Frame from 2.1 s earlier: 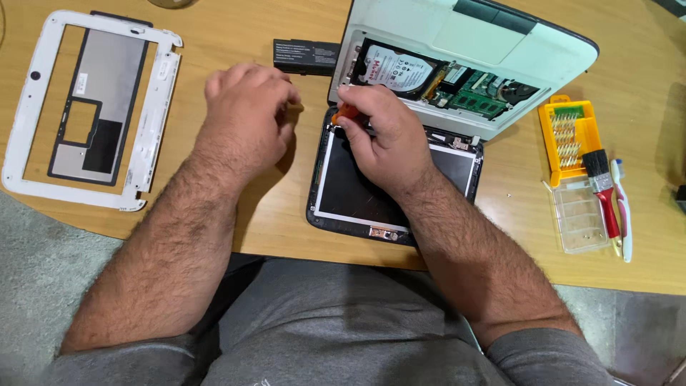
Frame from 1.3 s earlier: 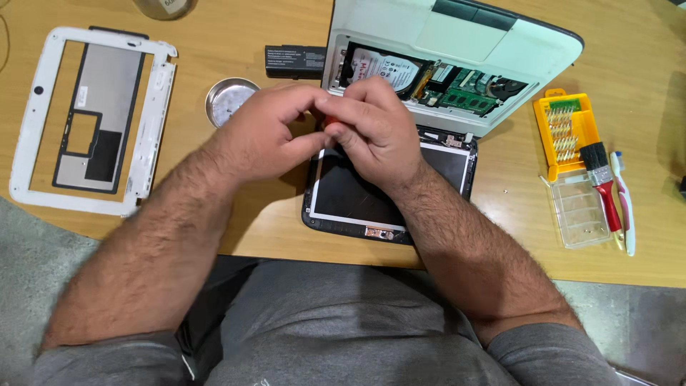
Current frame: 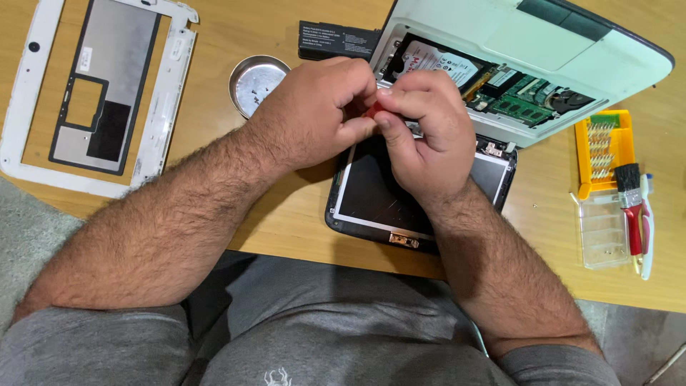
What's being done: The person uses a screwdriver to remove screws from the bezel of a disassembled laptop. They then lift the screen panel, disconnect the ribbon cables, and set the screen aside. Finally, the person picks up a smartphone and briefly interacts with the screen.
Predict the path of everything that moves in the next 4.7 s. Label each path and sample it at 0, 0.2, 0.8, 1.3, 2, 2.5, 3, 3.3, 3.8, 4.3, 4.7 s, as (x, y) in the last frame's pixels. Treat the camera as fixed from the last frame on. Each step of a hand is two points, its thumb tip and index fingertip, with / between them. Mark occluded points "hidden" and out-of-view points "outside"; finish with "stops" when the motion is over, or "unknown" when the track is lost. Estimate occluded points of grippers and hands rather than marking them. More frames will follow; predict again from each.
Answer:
left hand: (380, 123)/(361, 105) (379, 118)/(354, 103) (370, 117)/(378, 104) (380, 123)/(356, 105) (376, 125)/(362, 98) (373, 117)/(386, 93) (373, 120)/(387, 88) (368, 111)/(389, 87) (378, 123)/(380, 97) (372, 119)/(374, 98) (374, 124)/(372, 99)
right hand: (381, 110)/(381, 96) (380, 111)/(368, 102) (379, 127)/(382, 89) (367, 146)/(378, 94) (356, 151)/(370, 98) (360, 146)/(379, 89) (355, 159)/(371, 92) (359, 158)/(376, 92) (354, 164)/(367, 101) (355, 160)/(375, 92) (349, 164)/(362, 102)

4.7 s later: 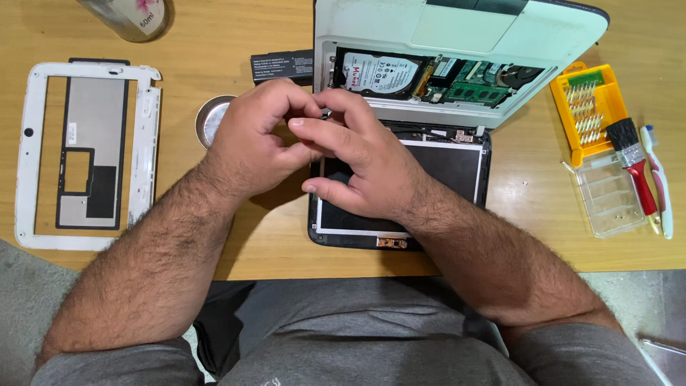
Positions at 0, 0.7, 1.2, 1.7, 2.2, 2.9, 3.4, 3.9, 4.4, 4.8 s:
orange and red screwdriver: hidden (310, 129) (302, 116) (297, 118) (291, 119) (288, 118) (293, 124) stops
left hand: (324, 139)/(313, 118) (326, 137)/(313, 114) (327, 130)/(299, 110) (325, 129)/(296, 111) (322, 130)/(291, 112) (319, 129)/(288, 111) (323, 138)/(295, 116) (325, 139)/(296, 119) (322, 139)/(294, 120) (321, 136)/(293, 114)
right hand: (301, 184)/(295, 125) (304, 181)/(302, 108) (315, 165)/(309, 95) (319, 145)/(326, 142) (319, 146)/(327, 146) (325, 142)/(321, 141) (346, 132)/(340, 129) (406, 139)/(405, 131) (580, 186)/(579, 178) (553, 196)/(545, 182)

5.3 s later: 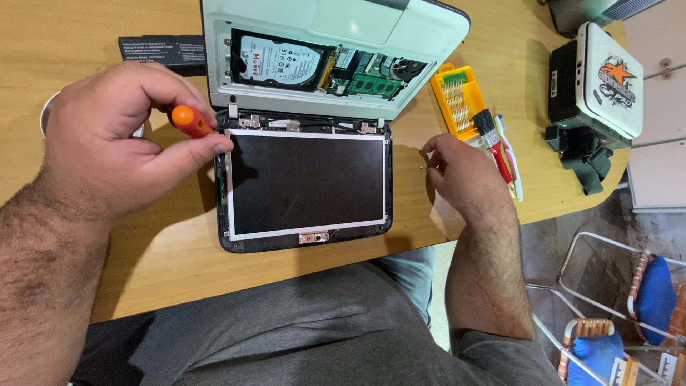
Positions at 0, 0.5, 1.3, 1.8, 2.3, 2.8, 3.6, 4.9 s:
orange and red screwdriver: (197, 124) (221, 145) (232, 210) (227, 229) (227, 230) (218, 235) hidden hidden
left hand: (235, 134)/(193, 113) (244, 172)/(229, 131) (189, 174)/(208, 159) (216, 140)/(208, 138) (217, 143)/(209, 142) (226, 173)/(224, 153) (227, 239)/(221, 229) (247, 262)/(235, 235)
right hand: (437, 170)/(428, 155) (356, 189)/(355, 162) (244, 225)/(230, 197) (229, 244)/(220, 224) (230, 245)/(219, 226) (238, 269)/(218, 240) (241, 227)/(217, 235) (228, 251)/(211, 240)

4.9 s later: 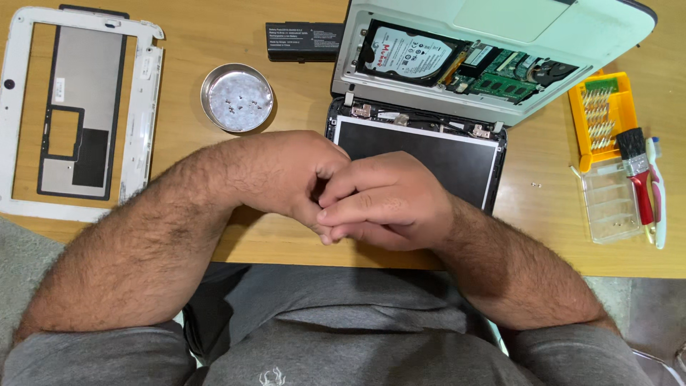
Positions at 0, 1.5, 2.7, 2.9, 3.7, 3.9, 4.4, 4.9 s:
orange and red screwdriver: hidden hidden hidden hidden (329, 208) (328, 201) (324, 180) (319, 156)
left hand: (338, 247)/(332, 218) (322, 225)/(319, 218) (326, 228)/(319, 215) (328, 234)/(323, 210) (333, 234)/(331, 209) (332, 236)/(330, 208) (332, 226)/(338, 211) (344, 193)/(340, 176)
right hand: (330, 235)/(318, 221) (333, 233)/(313, 228) (338, 231)/(319, 219) (324, 235)/(319, 210) (330, 230)/(322, 204) (333, 220)/(322, 209) (350, 207)/(323, 201) (387, 187)/(373, 148)

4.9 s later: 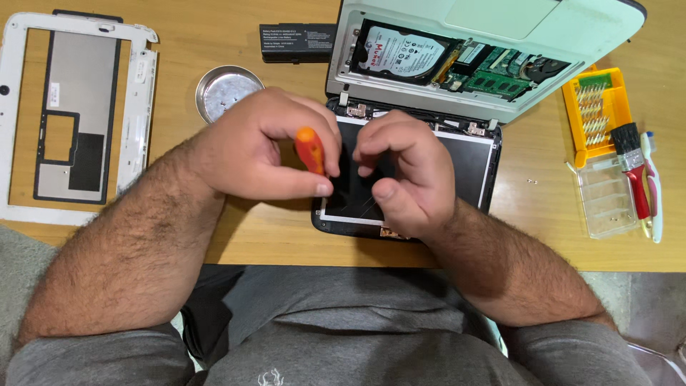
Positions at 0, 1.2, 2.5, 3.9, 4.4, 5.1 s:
orange and red screwdriver: (313, 157) (294, 128) (295, 125) (297, 125) (292, 122) (285, 114)
left hand: (339, 193)/(335, 176) (331, 161)/(323, 138) (333, 155)/(321, 138) (335, 158)/(323, 141) (331, 153)/(321, 134) (327, 147)/(312, 129)
right hand: (380, 185)/(367, 147) (326, 172)/(330, 169) (319, 217)/(327, 210) (318, 225)/(315, 215) (314, 223)/(309, 215) (322, 219)/(309, 213)

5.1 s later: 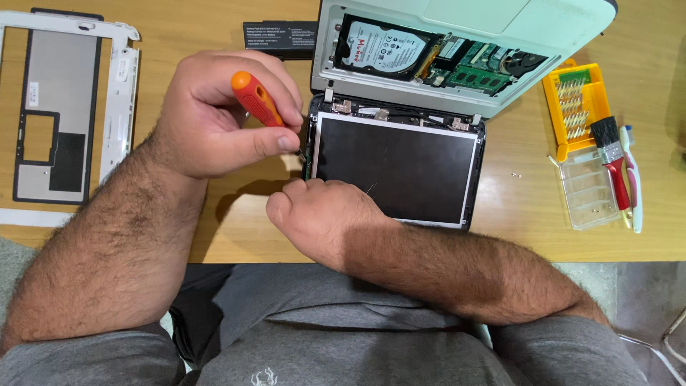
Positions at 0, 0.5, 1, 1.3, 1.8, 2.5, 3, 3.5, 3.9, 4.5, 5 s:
orange and red screwdriver: (265, 109) (289, 173) (298, 214) (294, 213) (295, 219) (269, 211) (263, 208) (263, 206) (244, 202) (252, 201) (252, 170)
tiny silver screw: hidden hidden hidden hidden (325, 223) (311, 204) (307, 199) (307, 191) (409, 186) (529, 180) hidden
left hand: (308, 142)/(292, 124) (316, 196)/(318, 178) (319, 221)/(315, 196) (315, 218)/(310, 196) (320, 222)/(311, 204) (294, 218)/(280, 196) (284, 213)/(271, 195) (283, 212)/(270, 194) (266, 207)/(256, 192) (280, 204)/(268, 191) (267, 188)/(259, 140)
right hand: (309, 217)/(296, 211) (354, 186)/(352, 185) (333, 179)/(338, 185) (333, 177)/(335, 184) (334, 177)/(336, 184) (305, 213)/(311, 198) (306, 203)/(308, 194) (302, 200)/(305, 188) (419, 164)/(407, 155) (540, 187)/(534, 184) (531, 196)/(534, 189)

